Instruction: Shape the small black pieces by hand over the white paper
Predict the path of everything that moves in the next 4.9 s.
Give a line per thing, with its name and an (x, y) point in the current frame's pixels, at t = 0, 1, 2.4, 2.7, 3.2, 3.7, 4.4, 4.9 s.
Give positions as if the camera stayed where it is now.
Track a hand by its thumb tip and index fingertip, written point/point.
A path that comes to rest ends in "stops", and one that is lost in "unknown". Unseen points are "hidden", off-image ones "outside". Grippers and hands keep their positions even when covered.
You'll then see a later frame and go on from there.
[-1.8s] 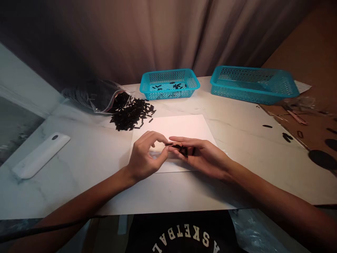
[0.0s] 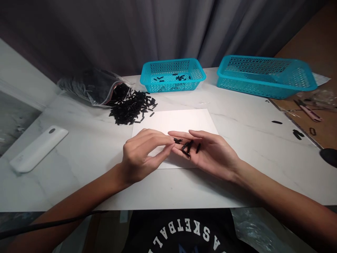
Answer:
left hand: (171, 143)/(175, 145) (171, 144)/(169, 138) (169, 142)/(171, 144) (167, 145)/(169, 146) (171, 147)/(173, 147) (175, 148)/(175, 147) (174, 149)/(175, 150) (177, 149)/(174, 145)
right hand: (188, 131)/(174, 132) (187, 133)/(174, 133) (185, 138)/(172, 136) (183, 140)/(169, 137) (183, 142)/(171, 138) (182, 143)/(172, 138) (178, 143)/(179, 149) unknown

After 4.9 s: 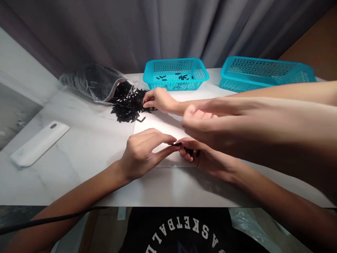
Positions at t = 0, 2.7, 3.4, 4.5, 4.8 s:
left hand: (179, 148)/(177, 143) (180, 174)/(172, 177) (181, 172)/(173, 175) stops

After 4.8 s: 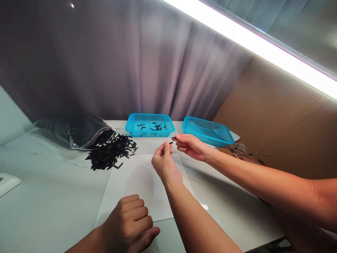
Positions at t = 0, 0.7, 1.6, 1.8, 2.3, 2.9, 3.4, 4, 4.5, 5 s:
left hand: (153, 223)/(147, 233) (153, 223)/(146, 232) (153, 222)/(144, 233) (153, 222)/(143, 234) (154, 223)/(144, 234) (153, 221)/(143, 234) (154, 219)/(144, 231) (155, 213)/(145, 226) stops
right hand: (153, 165)/(152, 160) (165, 148)/(161, 150) (164, 141)/(160, 137) (163, 143)/(159, 139) (178, 134)/(177, 137) (174, 138)/(170, 136) (163, 155)/(160, 146) (177, 151)/(170, 152) (194, 143)/(186, 145) (176, 151)/(172, 154)

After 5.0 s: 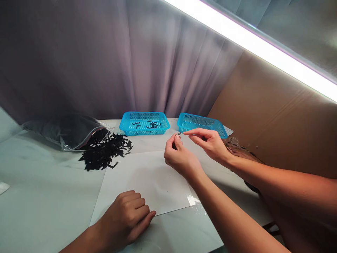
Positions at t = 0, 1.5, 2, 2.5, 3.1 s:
right hand: (170, 148)/(166, 151) (194, 150)/(182, 145) (190, 141)/(189, 144) (185, 142)/(184, 145) (191, 138)/(192, 143)

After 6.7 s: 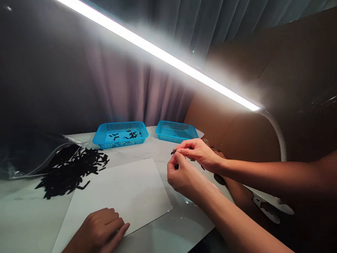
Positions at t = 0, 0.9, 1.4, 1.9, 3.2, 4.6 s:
right hand: (172, 157)/(177, 176) (175, 154)/(175, 157) (174, 155)/(175, 159) (175, 154)/(176, 159) (154, 170)/(157, 172) (144, 202)/(147, 204)

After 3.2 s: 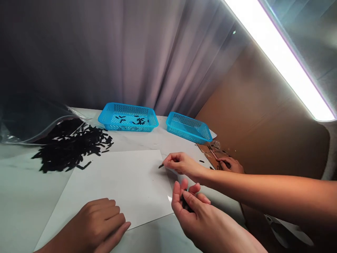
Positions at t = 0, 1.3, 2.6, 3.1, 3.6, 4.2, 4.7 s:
pair of small black strips: hidden hidden (161, 168) (161, 168) (162, 167) (117, 201) (116, 190)
left hand: (125, 218)/(115, 235) (126, 216)/(116, 229) (126, 215)/(115, 228) (125, 210)/(115, 225) (124, 209)/(114, 224) (123, 200)/(127, 188) (119, 191)/(113, 190)
right hand: (163, 164)/(165, 167) (152, 204)/(154, 207) (219, 162)/(214, 162) (221, 158)/(214, 156) (160, 169)/(157, 168) (117, 203)/(122, 200) (124, 189)/(125, 186)

